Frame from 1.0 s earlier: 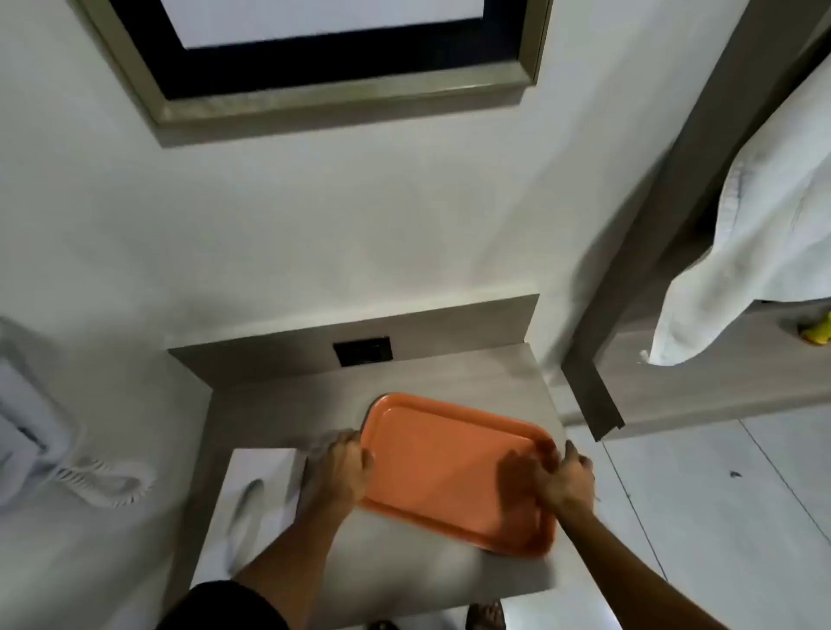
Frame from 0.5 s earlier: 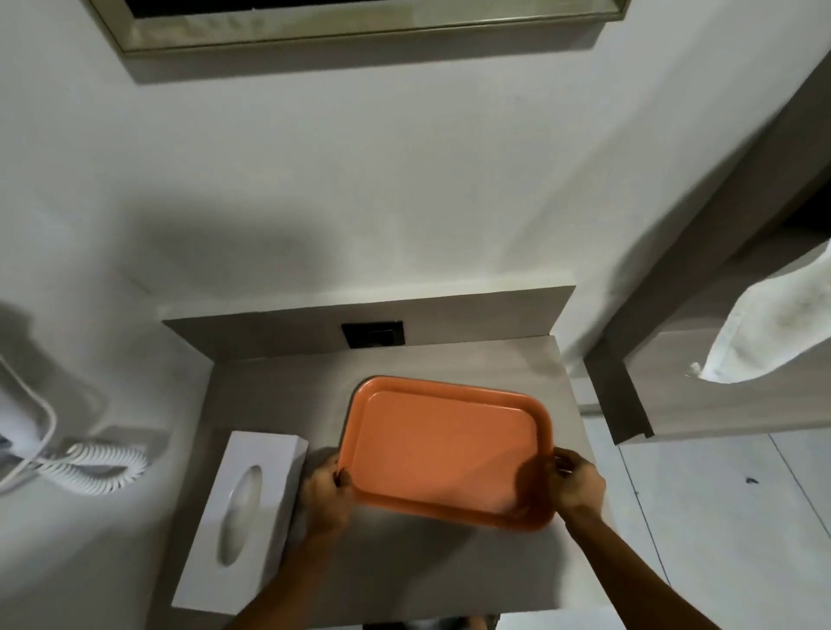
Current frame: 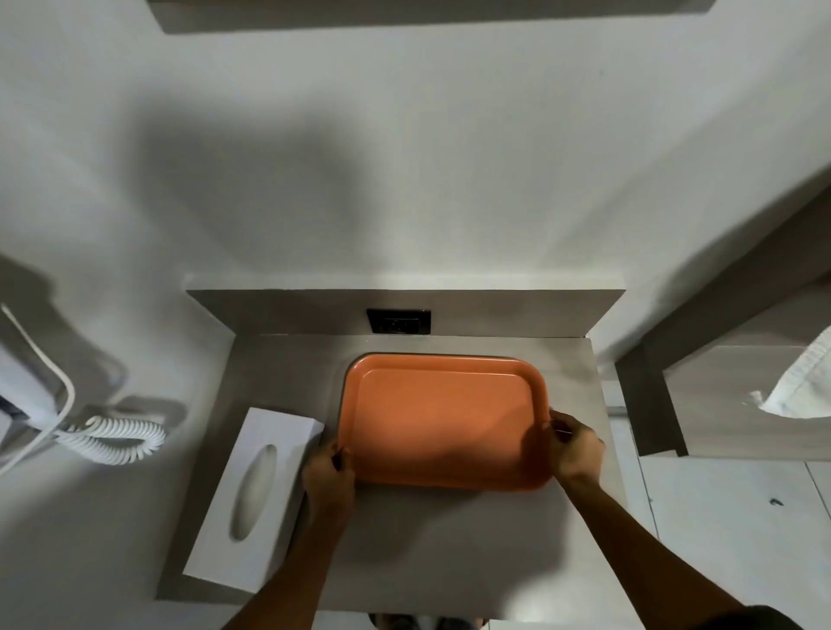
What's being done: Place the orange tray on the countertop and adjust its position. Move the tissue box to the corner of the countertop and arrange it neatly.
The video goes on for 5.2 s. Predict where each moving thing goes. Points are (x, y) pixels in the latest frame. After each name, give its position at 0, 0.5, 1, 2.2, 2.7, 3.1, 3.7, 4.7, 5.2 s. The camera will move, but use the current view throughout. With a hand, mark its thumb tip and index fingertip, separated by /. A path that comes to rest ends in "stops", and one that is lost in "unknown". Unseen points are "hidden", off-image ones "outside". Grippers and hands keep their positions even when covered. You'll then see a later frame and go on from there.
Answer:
orange plastic tray: (444, 421) (445, 420) (445, 417) (443, 394) stops
white tissue box: (255, 495) (255, 495) (255, 495) (255, 495) (255, 495) (256, 489) (247, 407) (243, 400) (238, 388)
left hand: (342, 463)/(346, 460) (410, 509)/(388, 461) (415, 533)/(401, 475) (357, 494)/(334, 452) (288, 536)/(215, 496) (284, 539)/(219, 498) (277, 443)/(212, 418) (270, 472)/(239, 443) (256, 458)/(232, 430)
right hand: (550, 430)/(549, 419) (475, 536)/(477, 483) (473, 536)/(481, 486) (397, 503)/(396, 452) (319, 546)/(321, 489) (317, 547)/(322, 490) (318, 547)/(324, 490) (290, 441)/(282, 404) (271, 428)/(267, 388)

